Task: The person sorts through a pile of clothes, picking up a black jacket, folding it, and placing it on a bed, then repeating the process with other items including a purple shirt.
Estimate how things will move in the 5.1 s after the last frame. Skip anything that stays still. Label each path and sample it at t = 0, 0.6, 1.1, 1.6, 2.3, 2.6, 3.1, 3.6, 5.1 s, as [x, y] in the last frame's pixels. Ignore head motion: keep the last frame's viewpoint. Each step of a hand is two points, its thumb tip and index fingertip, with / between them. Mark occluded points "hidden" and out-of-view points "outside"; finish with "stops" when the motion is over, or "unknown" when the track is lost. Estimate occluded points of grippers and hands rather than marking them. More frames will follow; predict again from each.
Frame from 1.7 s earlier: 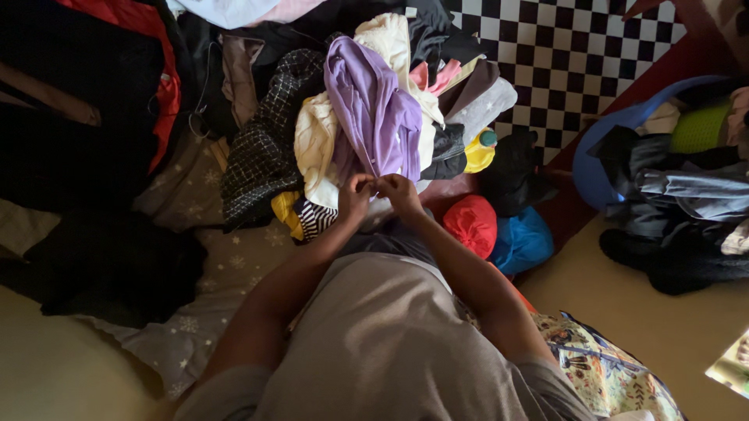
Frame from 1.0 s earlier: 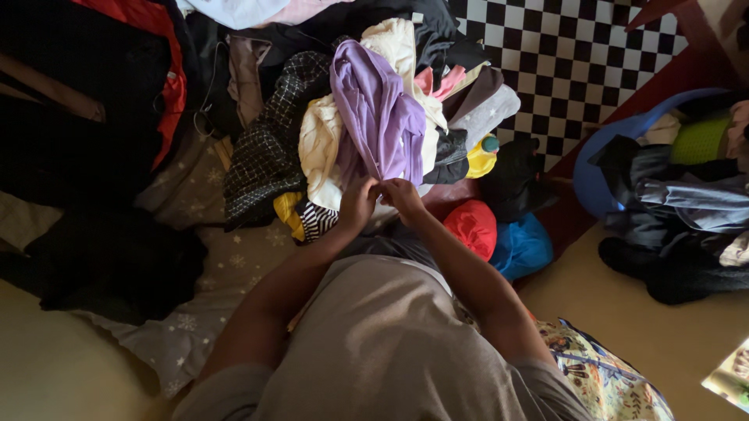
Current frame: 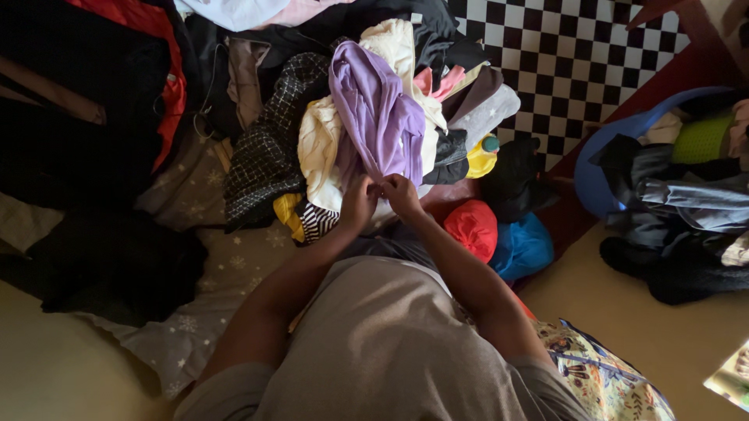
left hand: [380, 188]/[376, 183] [374, 186]/[367, 183] [373, 183]/[371, 185] [375, 185]/[370, 182] [373, 214]/[367, 207] [363, 199]/[356, 188] [358, 171]/[350, 163] [365, 181]/[363, 183] [379, 188]/[371, 184]

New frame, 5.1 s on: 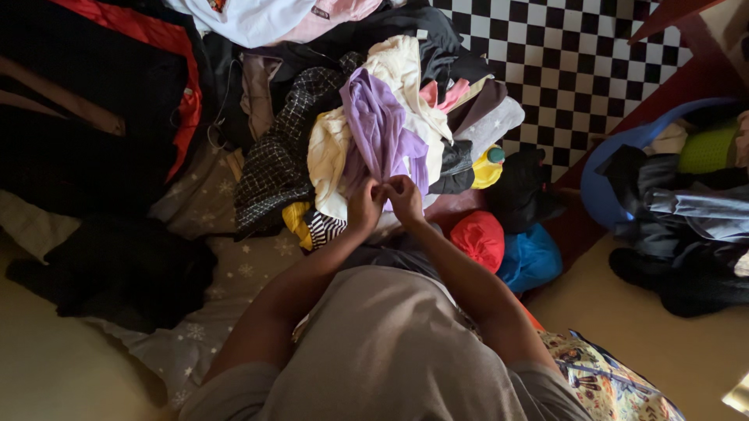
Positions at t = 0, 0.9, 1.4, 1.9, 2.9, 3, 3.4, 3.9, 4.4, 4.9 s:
purple button-up shirt: [382, 133] [382, 134] [384, 132] [388, 141] [385, 149] stops
left hand: [385, 191]/[378, 187] [378, 194]/[378, 188] [388, 193]/[378, 191] [385, 218]/[377, 200] [378, 185]/[367, 183] [372, 181]/[365, 180] [367, 186]/[364, 181] [370, 193]/[363, 191] [372, 196]/[368, 197] [364, 200]/[359, 197]
right hand: [386, 186]/[391, 182] [385, 188]/[387, 184] [391, 191]/[394, 185] [387, 187]/[391, 187] [391, 201]/[388, 202] [389, 201]/[386, 200] [384, 202]/[384, 204] [391, 201]/[390, 201] [392, 203]/[392, 200] [391, 208]/[400, 188]

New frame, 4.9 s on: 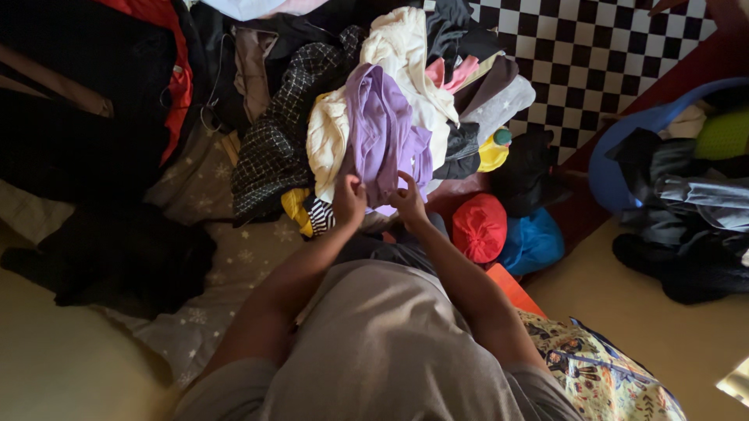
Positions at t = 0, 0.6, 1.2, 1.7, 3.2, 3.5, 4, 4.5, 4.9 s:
left hand: [363, 186]/[358, 183] [381, 168]/[378, 162] [374, 143]/[368, 138] [369, 130]/[352, 130] [377, 145]/[370, 142] [367, 150]/[348, 138] [380, 168]/[379, 164] [387, 169]/[387, 166] [393, 169]/[392, 164]
right hand: [390, 194]/[400, 173] [395, 192]/[400, 171] [389, 164]/[396, 163] [385, 165]/[387, 161] [395, 170]/[394, 173] [402, 183]/[400, 184] [399, 168]/[395, 170] stops

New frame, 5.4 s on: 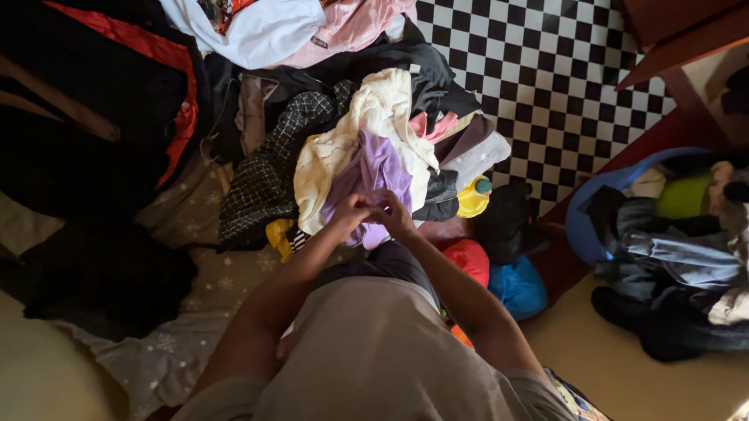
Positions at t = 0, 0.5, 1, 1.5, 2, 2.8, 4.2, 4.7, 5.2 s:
left hand: [376, 207]/[372, 202] [370, 209]/[370, 204] [370, 207]/[373, 200] [369, 183]/[367, 179] [359, 171]/[352, 164] [352, 176]/[346, 175] [361, 185]/[354, 182] [362, 190]/[355, 190] [342, 173]/[338, 173]
right hand: [373, 208]/[377, 200] [372, 211]/[374, 208] [375, 206]/[379, 205] [374, 186]/[376, 181] [368, 152]/[366, 151] [361, 182]/[361, 177] [364, 187]/[364, 187] stops

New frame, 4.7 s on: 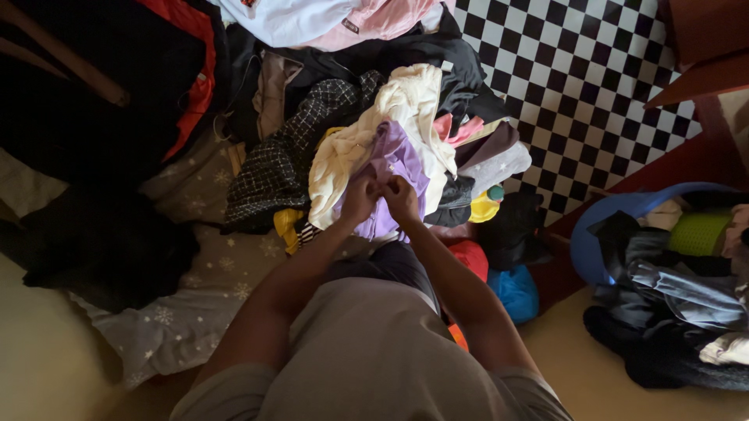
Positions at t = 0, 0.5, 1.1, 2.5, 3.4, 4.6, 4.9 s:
left hand: [381, 188]/[373, 187] [362, 168]/[358, 167] [371, 189]/[368, 190] [354, 195]/[349, 195] [366, 184]/[362, 183] [372, 197]/[374, 196] [378, 198]/[374, 197]
right hand: [383, 186]/[388, 186] [384, 187]/[387, 184] [371, 191]/[374, 191] [388, 191]/[386, 198] [380, 199]/[379, 197] stops

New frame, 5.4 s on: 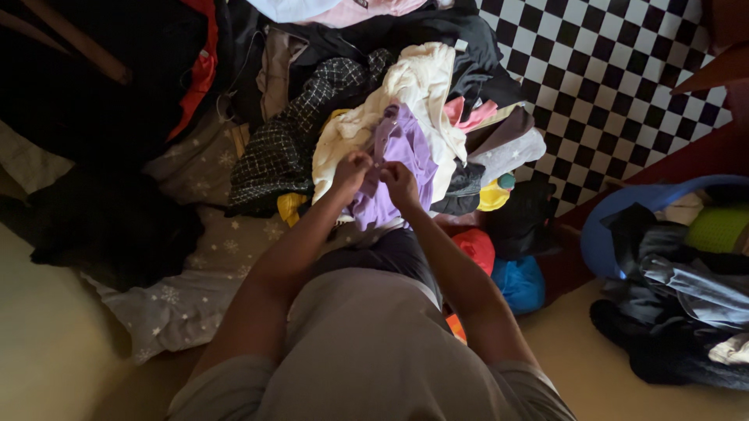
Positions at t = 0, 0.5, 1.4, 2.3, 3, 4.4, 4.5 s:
left hand: [372, 168]/[371, 166] [373, 204]/[367, 205] [367, 186]/[366, 185] [371, 193]/[367, 192] [374, 185]/[369, 182] [371, 196]/[372, 191] [373, 195]/[372, 192]
right hand: [384, 173]/[385, 170] [375, 191]/[379, 186] [378, 182]/[376, 186] [378, 188]/[377, 187] stops

